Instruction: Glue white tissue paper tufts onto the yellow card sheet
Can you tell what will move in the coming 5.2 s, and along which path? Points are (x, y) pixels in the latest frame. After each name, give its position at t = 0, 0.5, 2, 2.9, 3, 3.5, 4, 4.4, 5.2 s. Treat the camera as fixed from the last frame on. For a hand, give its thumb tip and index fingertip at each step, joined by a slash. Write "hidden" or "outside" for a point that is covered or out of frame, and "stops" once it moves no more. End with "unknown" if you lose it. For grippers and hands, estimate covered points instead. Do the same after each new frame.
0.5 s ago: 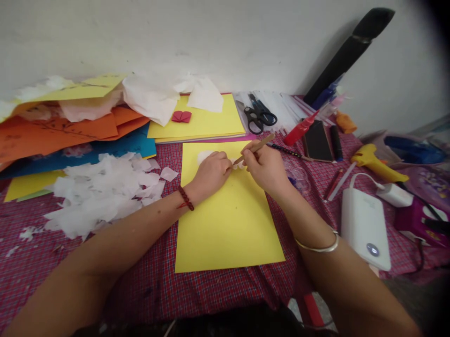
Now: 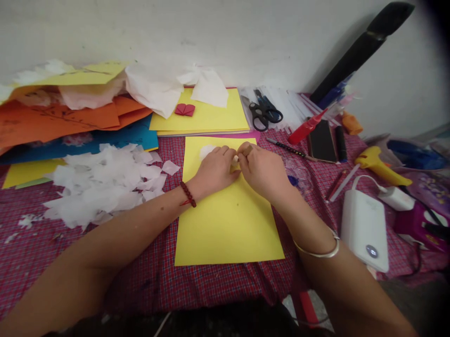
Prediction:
wooden stick tool: (237, 158) (284, 140) (265, 148) (268, 148) (268, 147) (266, 147) (280, 144) (260, 150) (256, 152)
small white tissue piece: hidden hidden (142, 178) (209, 159) (224, 170) (232, 164) (239, 161) stops
left hand: (235, 169)/(235, 162) (232, 160)/(231, 164) (136, 175)/(141, 177) (203, 163)/(200, 158) (221, 169)/(222, 162) (227, 159)/(231, 163) (236, 160)/(236, 160) (237, 157)/(236, 157) (232, 162)/(235, 160)
right hand: (240, 154)/(240, 156) (268, 141)/(263, 145) (254, 148)/(255, 150) (260, 146)/(258, 147) (259, 146)/(258, 148) (257, 147)/(255, 149) (268, 141)/(266, 145) (250, 151)/(247, 153) (249, 153)/(246, 156)

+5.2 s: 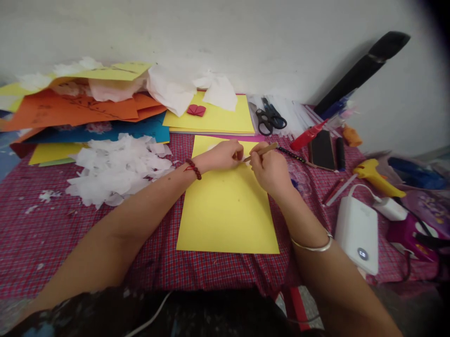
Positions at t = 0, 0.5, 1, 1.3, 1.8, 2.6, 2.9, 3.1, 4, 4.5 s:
wooden stick tool: (260, 153) (274, 148) (265, 150) (264, 150) (277, 150) (275, 150) (281, 150) stops
small white tissue piece: hidden hidden hidden hidden hidden hidden hidden hidden (221, 164) (237, 191)
small white tissue piece: hidden hidden hidden hidden hidden hidden hidden hidden (220, 166) (233, 191)
left hand: (237, 161)/(239, 160) (236, 163)/(238, 165) (235, 164)/(239, 158) (236, 163)/(240, 158) (238, 157)/(238, 160) (156, 154)/(162, 154) (158, 174)/(167, 162) (161, 172)/(168, 161) (219, 165)/(219, 164) (223, 193)/(228, 192)
right hand: (253, 153)/(250, 156) (263, 145)/(260, 149) (257, 150)/(254, 152) (255, 150)/(253, 152) (268, 148)/(267, 150) (266, 152)/(264, 152) (271, 152)/(269, 151) (270, 152)/(270, 151) (271, 144)/(273, 149) (270, 147)/(271, 150)

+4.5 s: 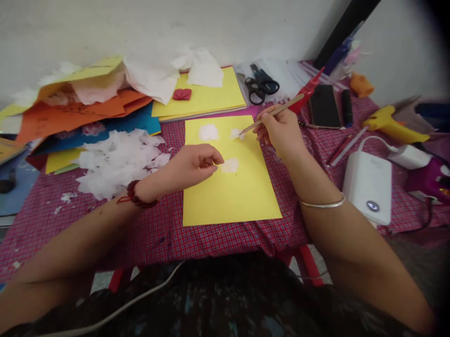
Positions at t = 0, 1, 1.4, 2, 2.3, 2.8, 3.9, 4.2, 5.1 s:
wooden stick tool: (271, 114) (274, 113) (275, 113) (272, 116) (274, 114) (274, 112) (265, 119) (260, 121) (278, 114)
small white tissue piece: (230, 165) (234, 154) (235, 149) (235, 146) (238, 138) stops
left hand: (216, 169)/(222, 168) (241, 173)/(233, 169) (230, 143)/(226, 148) (228, 143)/(229, 146) (231, 138)/(235, 140) (232, 139)/(233, 143) (234, 136)/(233, 140) (233, 134)/(234, 137) (232, 139)/(241, 136)
right hand: (261, 115)/(260, 117) (260, 112)/(262, 117) (262, 110)/(263, 116) (262, 114)/(262, 117) (265, 111)/(265, 115) (260, 112)/(260, 117) (252, 121)/(251, 125) (248, 122)/(248, 127) (264, 116)/(265, 117)

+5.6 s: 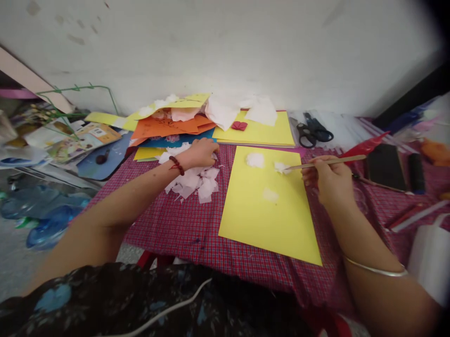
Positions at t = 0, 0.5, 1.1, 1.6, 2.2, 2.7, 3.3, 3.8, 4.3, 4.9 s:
wooden stick tool: (325, 163) (329, 162) (315, 164) (317, 163) (322, 161) (309, 165) (286, 171) (318, 164) (327, 163) (320, 165)
small white tissue piece: hidden (245, 153) (250, 180) (268, 168) (279, 170) (282, 169) (284, 166) stops
small white tissue piece: hidden (242, 155) (244, 190) stops
left hand: (212, 159)/(216, 156) (242, 149)/(243, 147) (252, 173)/(248, 176) (267, 168)/(273, 167) (274, 166)/(278, 168) (276, 162)/(280, 165) (276, 166)/(274, 169) (269, 165)/(271, 168) (268, 174)/(275, 172) (282, 201)/(281, 202)
right hand: (313, 162)/(314, 161) (316, 159)/(315, 160) (304, 160)/(306, 164) (307, 158)/(306, 161) (313, 156)/(312, 160) (297, 163)/(294, 165) (286, 180)/(278, 179) (307, 161)/(303, 164) (320, 155)/(317, 161) (309, 161)/(310, 164)

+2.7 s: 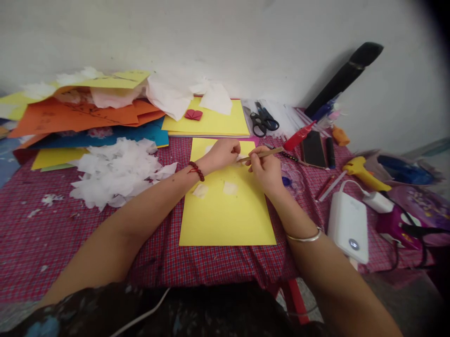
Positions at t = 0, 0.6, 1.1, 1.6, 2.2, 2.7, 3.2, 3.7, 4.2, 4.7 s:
wooden stick tool: (261, 155) (242, 163) (268, 154) (274, 152) (269, 154) (265, 153) (267, 150) stops
small white tissue piece: (230, 188) (230, 188) (230, 188) (230, 188) hidden hidden (241, 162) (244, 160) (239, 152) (243, 159)
left hand: (234, 154)/(237, 156) (233, 158)/(232, 161) (227, 158)/(230, 161) (226, 169)/(233, 165) (241, 193)/(241, 194) (242, 184)/(242, 187) (237, 163)/(241, 162) (238, 159)/(240, 161) (235, 151)/(236, 153) (239, 157)/(240, 158)
right hand: (251, 154)/(249, 156) (243, 173)/(236, 172) (259, 152)/(256, 154) (269, 145)/(267, 151) (260, 151)/(261, 154) (257, 148)/(258, 151) stops

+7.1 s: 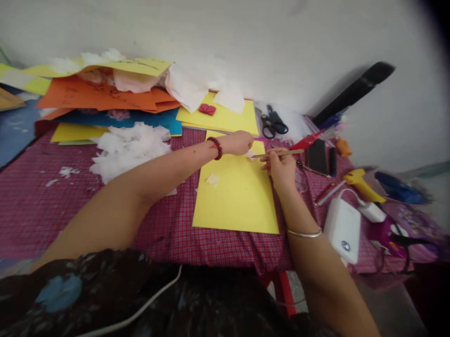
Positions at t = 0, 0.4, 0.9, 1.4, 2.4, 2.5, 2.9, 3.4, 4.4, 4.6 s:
wooden stick tool: (277, 154) (283, 153) (284, 152) (278, 155) (267, 156) (262, 158) (284, 151) (275, 155) (271, 154) (291, 150)
small white tissue piece: (213, 180) (212, 181) (229, 165) (245, 161) (251, 159) (252, 159) (255, 158) (249, 157) (252, 158) (255, 157)
left hand: (243, 149)/(247, 153) (203, 181)/(214, 182) (225, 163)/(224, 166) (242, 157)/(242, 160) (246, 155)/(247, 154) (244, 157)/(247, 155) (245, 158)/(248, 156) (240, 151)/(247, 149) (248, 157)/(246, 160) (247, 156)/(247, 158)
right hand: (270, 152)/(269, 154) (273, 149)/(274, 152) (277, 144)/(277, 152) (269, 146)/(272, 151) (261, 155)/(257, 157) (259, 157)/(254, 159) (274, 150)/(270, 152) (269, 151)/(268, 154) (265, 153)/(262, 155) (279, 148)/(274, 150)

